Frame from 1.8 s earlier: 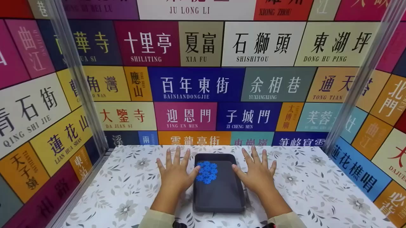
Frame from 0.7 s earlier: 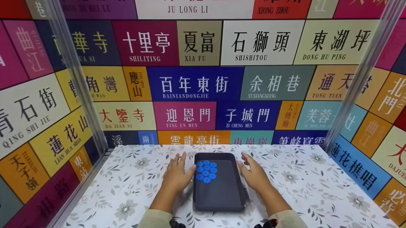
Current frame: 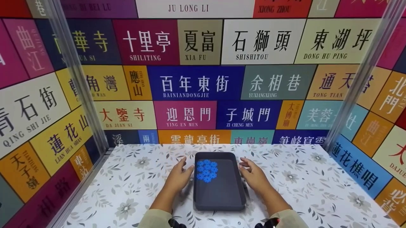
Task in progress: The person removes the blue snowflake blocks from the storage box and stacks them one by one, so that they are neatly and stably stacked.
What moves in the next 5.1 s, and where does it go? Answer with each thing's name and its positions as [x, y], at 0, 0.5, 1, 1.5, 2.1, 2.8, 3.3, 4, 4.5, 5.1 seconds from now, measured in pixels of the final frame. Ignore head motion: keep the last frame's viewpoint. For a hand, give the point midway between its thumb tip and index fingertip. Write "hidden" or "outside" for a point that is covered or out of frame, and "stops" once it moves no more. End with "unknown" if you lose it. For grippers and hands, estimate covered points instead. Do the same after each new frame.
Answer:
left hand: [193, 158] [195, 162] [197, 164] [198, 167] stops
right hand: [244, 159] [244, 162] [244, 163] [244, 162] [242, 159] [230, 160] [222, 159] [217, 159] [216, 166] [217, 170]

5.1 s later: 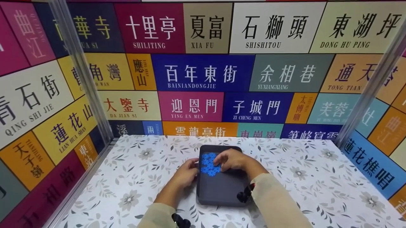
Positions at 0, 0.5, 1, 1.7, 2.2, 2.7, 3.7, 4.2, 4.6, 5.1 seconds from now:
blue snowflake block: [217, 169] [217, 169] [217, 169] [217, 169] [216, 169] [213, 166] [237, 154] [253, 158] [255, 164] [255, 167]
right hand: [222, 164] [222, 165] [222, 165] [221, 165] [222, 167] [220, 162] [244, 148] [259, 153] [261, 157] [262, 160]

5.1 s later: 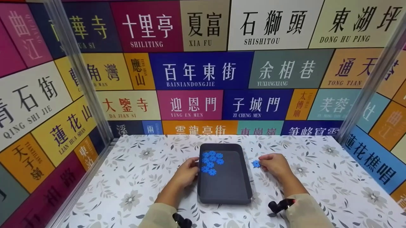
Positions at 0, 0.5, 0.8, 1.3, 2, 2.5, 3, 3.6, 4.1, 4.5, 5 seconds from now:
blue snowflake block: [220, 161] [220, 161] [220, 161] [220, 161] [220, 161] [220, 161] [220, 161] [220, 161] [219, 161] [218, 160] [219, 151]
right hand: [263, 158] [259, 155] [250, 152] [237, 150] [227, 150] [225, 152] [224, 156] [224, 159] [224, 159] [224, 156] [224, 144]

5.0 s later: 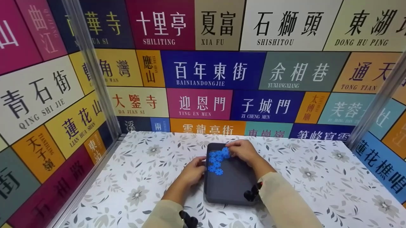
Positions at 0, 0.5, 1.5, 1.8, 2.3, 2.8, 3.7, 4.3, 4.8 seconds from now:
blue snowflake block: [226, 151] [238, 143] [265, 160] [264, 163] [264, 165] stops
right hand: [232, 144] [245, 137] [271, 153] [270, 156] [271, 159] [271, 160] [270, 158] [259, 150] [246, 146]

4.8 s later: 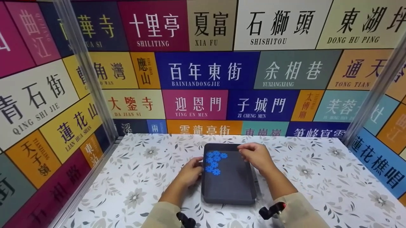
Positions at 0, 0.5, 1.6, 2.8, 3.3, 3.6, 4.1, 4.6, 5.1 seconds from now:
blue snowflake block: [224, 155] [224, 155] [224, 155] [223, 153] [231, 146] [246, 150] [259, 157] [261, 164] [260, 164]
right hand: [243, 146] [233, 140] [228, 151] [229, 149] [238, 141] [253, 143] [266, 151] [268, 158] [267, 158]

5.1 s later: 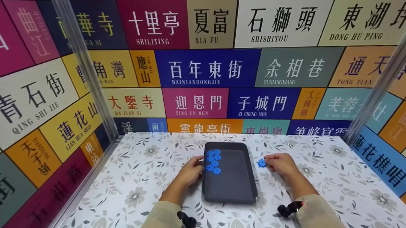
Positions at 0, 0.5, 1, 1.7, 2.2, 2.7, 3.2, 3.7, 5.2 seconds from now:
right hand: [268, 157] [268, 157] [268, 158] [268, 157] [263, 150] [246, 147] [229, 145] [224, 151] [223, 168]

